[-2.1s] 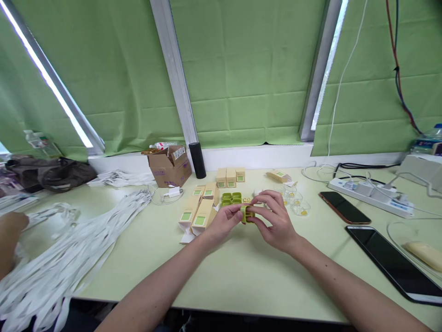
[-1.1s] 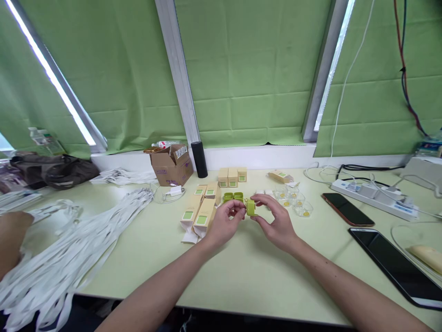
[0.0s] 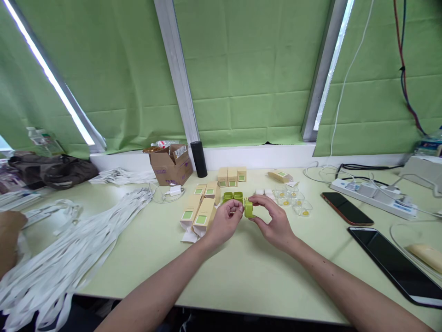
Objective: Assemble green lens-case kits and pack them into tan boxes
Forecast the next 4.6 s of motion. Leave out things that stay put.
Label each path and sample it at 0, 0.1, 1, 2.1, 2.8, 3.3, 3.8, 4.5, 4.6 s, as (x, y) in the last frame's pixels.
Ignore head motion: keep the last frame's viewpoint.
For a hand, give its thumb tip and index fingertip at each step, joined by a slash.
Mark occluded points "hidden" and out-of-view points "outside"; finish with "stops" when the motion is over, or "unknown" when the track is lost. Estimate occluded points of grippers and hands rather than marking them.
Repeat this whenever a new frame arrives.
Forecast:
left hand: (247, 206)/(244, 212) (248, 205)/(243, 212) (246, 206)/(241, 210) (239, 205)/(236, 193) (248, 216)/(249, 200) (248, 216)/(248, 200) (248, 217)/(248, 199) (246, 212)/(244, 197) (245, 208)/(242, 203)
right hand: (252, 215)/(250, 202) (252, 214)/(250, 201) (252, 214)/(250, 201) (255, 211)/(252, 195) (254, 215)/(247, 209) (255, 215)/(246, 210) (255, 216)/(246, 212) (254, 215)/(247, 203) (253, 214)/(249, 198)

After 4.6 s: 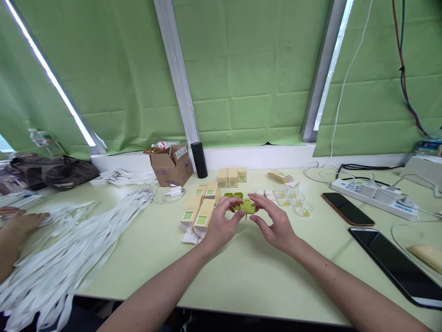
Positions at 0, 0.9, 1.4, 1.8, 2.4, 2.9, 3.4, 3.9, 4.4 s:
green plastic case shell with yellow loop: (249, 207) (249, 212) (242, 202) (240, 201) (238, 198) (239, 200) (240, 202) (243, 204) (245, 207)
small white lens case: hidden hidden hidden (270, 201) (263, 196) (263, 196) (260, 203) (255, 205) (254, 208)
left hand: (245, 209)/(242, 203) (246, 221)/(248, 198) (245, 212)/(239, 195) (243, 211)/(235, 194) (241, 208)/(234, 192) (240, 207)/(236, 192) (239, 202)/(242, 193) (240, 203)/(241, 197) (246, 209)/(245, 198)
right hand: (253, 215)/(249, 198) (251, 215)/(247, 205) (268, 201)/(264, 195) (276, 207)/(271, 200) (265, 196)/(263, 192) (267, 198)/(262, 191) (256, 209)/(255, 191) (254, 203)/(251, 199) (252, 206)/(249, 199)

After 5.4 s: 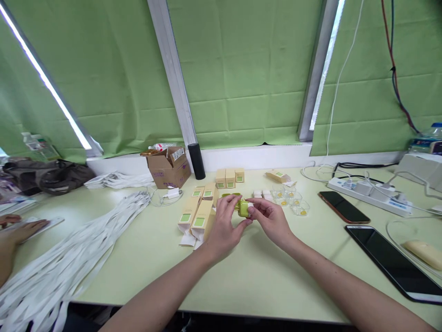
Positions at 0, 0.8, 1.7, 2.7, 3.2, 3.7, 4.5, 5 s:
left hand: (249, 218)/(244, 198) (241, 207)/(243, 200) (243, 210)/(247, 203) (249, 213)/(249, 206) (245, 214)/(245, 197) (245, 213)/(245, 204) (244, 217)/(240, 195) (243, 214)/(243, 201)
right hand: (248, 207)/(244, 202) (246, 218)/(244, 201) (248, 217)/(239, 204) (247, 217)/(240, 202) (247, 215)/(248, 198) (250, 213)/(255, 198) (251, 205)/(249, 213) (254, 199)/(253, 222)

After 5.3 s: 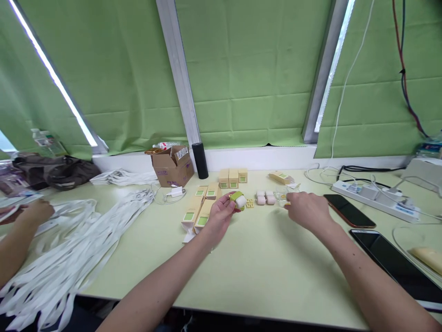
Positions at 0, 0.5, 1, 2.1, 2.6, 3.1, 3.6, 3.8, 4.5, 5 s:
green plastic case shell with yellow loop: (236, 197) (237, 198) (236, 198) (236, 199) (236, 198) (237, 198) (239, 199) (241, 201) (245, 206) (245, 206)
clear plastic cover with yellow sticker: (297, 215) (285, 222) (253, 219) (265, 199) (264, 199) (257, 211) (251, 210) stops
left hand: (237, 202)/(237, 193) (236, 202)/(238, 195) (236, 201)/(238, 197) (235, 200)/(235, 198) (236, 202)/(237, 197) (238, 205)/(234, 194) (240, 207)/(235, 194) (242, 208)/(237, 196) (248, 214)/(243, 201) (249, 215)/(243, 201)
right hand: (291, 205)/(292, 206) (286, 221)/(288, 229) (254, 209)/(256, 219) (277, 187)/(265, 191) (257, 206)/(260, 192) (254, 219)/(250, 199) (247, 215)/(252, 204) (247, 215)/(252, 207) (245, 222)/(254, 208) (245, 222)/(254, 208)

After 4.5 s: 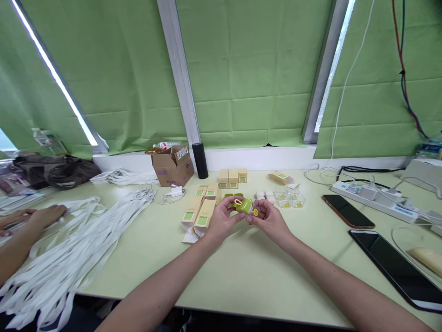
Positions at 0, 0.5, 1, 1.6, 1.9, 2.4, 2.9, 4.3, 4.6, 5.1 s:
left hand: (248, 214)/(242, 201) (249, 215)/(243, 201) (243, 210)/(240, 198) (241, 207)/(245, 201) (239, 204)/(242, 197) (242, 209)/(242, 200) (248, 217)/(242, 198) (244, 217)/(238, 192) (247, 218)/(244, 193) (249, 221)/(243, 200)
right hand: (244, 222)/(253, 208) (244, 221)/(253, 208) (253, 213)/(253, 208) (247, 220)/(249, 200) (246, 219)/(249, 202) (247, 217)/(251, 202) (252, 210)/(251, 200) (258, 209)/(253, 204) (256, 213)/(251, 205) (276, 189)/(268, 188)

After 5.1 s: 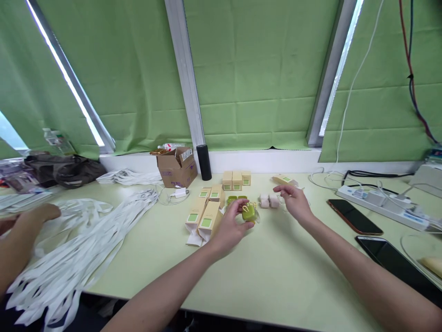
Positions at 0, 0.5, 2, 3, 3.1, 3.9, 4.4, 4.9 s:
green plastic case shell with yellow loop: (249, 212) (254, 221) (255, 228) (255, 228) (255, 228) (255, 228) (255, 228) hidden
clear plastic cover with yellow sticker: (251, 216) (254, 225) (255, 232) (255, 232) (255, 232) (255, 232) (255, 232) hidden
tan box with green label: (283, 181) (283, 181) (262, 187) (248, 194) (249, 194) (259, 222) (255, 203) (255, 204)
left hand: (255, 224)/(249, 203) (257, 234)/(259, 217) (253, 224)/(252, 207) (244, 203)/(237, 190) (245, 203)/(237, 190) (245, 224)/(248, 221) (250, 219)/(246, 198) (249, 219)/(248, 204)
right hand: (282, 192)/(273, 191) (290, 188)/(284, 186) (268, 212)/(258, 198) (257, 201)/(256, 190) (255, 201)/(252, 194) (270, 217)/(262, 220) (260, 218)/(263, 201) (261, 211)/(262, 200)

